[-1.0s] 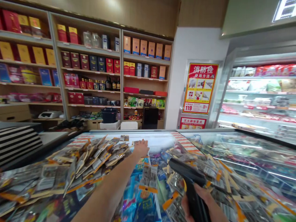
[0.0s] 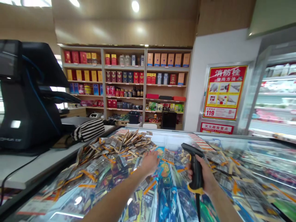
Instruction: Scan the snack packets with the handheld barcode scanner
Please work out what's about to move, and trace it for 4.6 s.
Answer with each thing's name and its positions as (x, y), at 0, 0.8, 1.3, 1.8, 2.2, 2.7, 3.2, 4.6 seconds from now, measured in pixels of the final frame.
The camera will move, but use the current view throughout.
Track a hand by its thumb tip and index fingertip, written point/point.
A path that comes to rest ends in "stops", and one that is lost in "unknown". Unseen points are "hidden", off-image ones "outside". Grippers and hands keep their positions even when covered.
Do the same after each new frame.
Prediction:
black and yellow barcode scanner: (196, 168) (183, 178) (184, 178) (201, 167) (195, 169) (186, 179) (183, 180) (186, 174)
clear snack packet with orange edge: (152, 152) (147, 156) (151, 154) (164, 157) (173, 160) hidden hidden hidden
clear snack packet with orange edge: (147, 184) (147, 184) (147, 184) (146, 184) (146, 184) (150, 160) (153, 147) (170, 165)
left hand: (159, 159)/(159, 153) (148, 162)/(149, 158) (151, 160)/(152, 154) (167, 160)/(168, 154) (146, 179)/(144, 166) (143, 154)/(142, 156) (149, 152)/(148, 153) (147, 163)/(144, 159)
right hand: (195, 157)/(192, 163) (183, 164)/(175, 168) (183, 164)/(175, 170) (203, 158)/(197, 162) (195, 159)/(189, 165) (183, 165)/(177, 174) (181, 164)/(175, 177) (186, 163)/(180, 165)

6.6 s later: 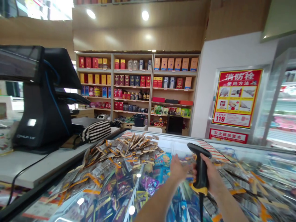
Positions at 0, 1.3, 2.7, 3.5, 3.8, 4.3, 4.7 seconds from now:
black and yellow barcode scanner: (201, 168) (158, 185) (236, 181) (190, 176) (195, 179) (187, 180) (186, 186)
clear snack packet with orange edge: hidden (131, 159) (185, 173) hidden hidden hidden hidden
clear snack packet with orange edge: hidden hidden hidden (143, 171) (142, 167) (140, 170) (144, 165)
right hand: (199, 156)/(194, 161) (158, 164)/(150, 178) (230, 166)/(229, 174) (187, 160)/(183, 167) (192, 162)/(188, 169) (184, 163)/(181, 173) (183, 167)/(177, 177)

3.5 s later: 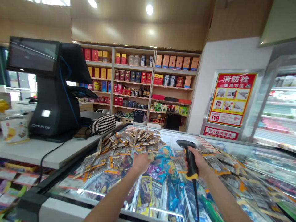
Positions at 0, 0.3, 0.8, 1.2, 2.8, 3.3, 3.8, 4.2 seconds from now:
black and yellow barcode scanner: (190, 159) (194, 161) (188, 161) (188, 165) (220, 159) (221, 162) (190, 161) (179, 167)
clear snack packet with orange edge: (150, 157) (148, 154) (148, 157) (151, 153) hidden (186, 160) hidden hidden
left hand: (149, 159)/(148, 157) (154, 158)/(153, 151) (146, 161)/(142, 156) (149, 156)/(148, 155) unknown
right hand: (188, 147)/(185, 153) (192, 149)/(189, 154) (186, 149)/(184, 157) (186, 151)/(181, 158) (217, 148)/(214, 152) (218, 151)/(217, 157) (189, 148)/(185, 155) (177, 152)/(173, 160)

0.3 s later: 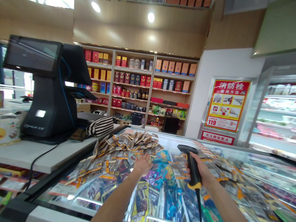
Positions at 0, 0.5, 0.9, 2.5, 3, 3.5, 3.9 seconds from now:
black and yellow barcode scanner: (192, 166) (187, 166) (186, 170) (218, 165) (219, 168) (189, 166) (177, 172)
clear snack packet with orange edge: (146, 158) (145, 161) (148, 157) hidden (184, 165) hidden hidden
left hand: (152, 162)/(151, 155) (144, 166)/(139, 161) (147, 160)/(146, 160) unknown
right hand: (190, 153)/(187, 159) (185, 154)/(182, 162) (185, 156)/(180, 163) (215, 153)/(212, 157) (216, 157)/(216, 162) (187, 153)/(184, 160) (176, 157)/(171, 165)

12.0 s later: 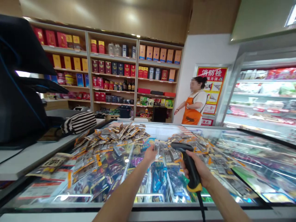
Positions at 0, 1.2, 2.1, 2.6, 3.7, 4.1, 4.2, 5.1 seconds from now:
black and yellow barcode scanner: (190, 166) (208, 162) (197, 162) (210, 156) (132, 145) (99, 147) (102, 145) (123, 148)
clear snack packet with orange edge: (160, 150) (167, 143) (168, 141) (162, 145) hidden hidden hidden hidden
clear snack packet with orange edge: hidden hidden hidden hidden hidden (144, 137) (143, 136) (164, 137)
left hand: (158, 153)/(160, 147) (165, 149)/(167, 144) (165, 147)/(166, 143) (166, 144)/(161, 141) (130, 137)/(137, 139) (102, 141)/(105, 144) (105, 138)/(108, 142) (124, 138)/(133, 141)
right hand: (187, 152)/(183, 159) (203, 147)/(199, 154) (194, 147)/(187, 152) (208, 145)/(202, 149) (132, 138)/(131, 137) (149, 133)/(150, 133) (148, 134)/(150, 134) (166, 138)/(166, 136)

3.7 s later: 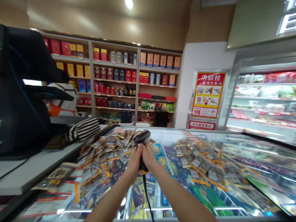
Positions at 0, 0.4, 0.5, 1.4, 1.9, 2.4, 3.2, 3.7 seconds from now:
black and yellow barcode scanner: (142, 153) (109, 156) (111, 153) (133, 157) (136, 156) (134, 157) (129, 154) (119, 150)
clear snack packet with orange edge: hidden (150, 143) (149, 143) (171, 143) (170, 142) (168, 143) (171, 144) (179, 143)
left hand: (141, 145)/(147, 146) (112, 149)/(114, 152) (114, 146)/(117, 150) (134, 145)/(142, 149) (136, 148)/(142, 154) (136, 148)/(142, 155) (130, 145)/(136, 150) (122, 142)/(125, 150)
right hand: (142, 145)/(139, 144) (155, 139)/(156, 139) (154, 140)/(155, 140) (173, 144)/(173, 142) (172, 146)/(172, 145) (171, 146)/(170, 145) (177, 144)/(175, 143) (177, 141)/(177, 139)

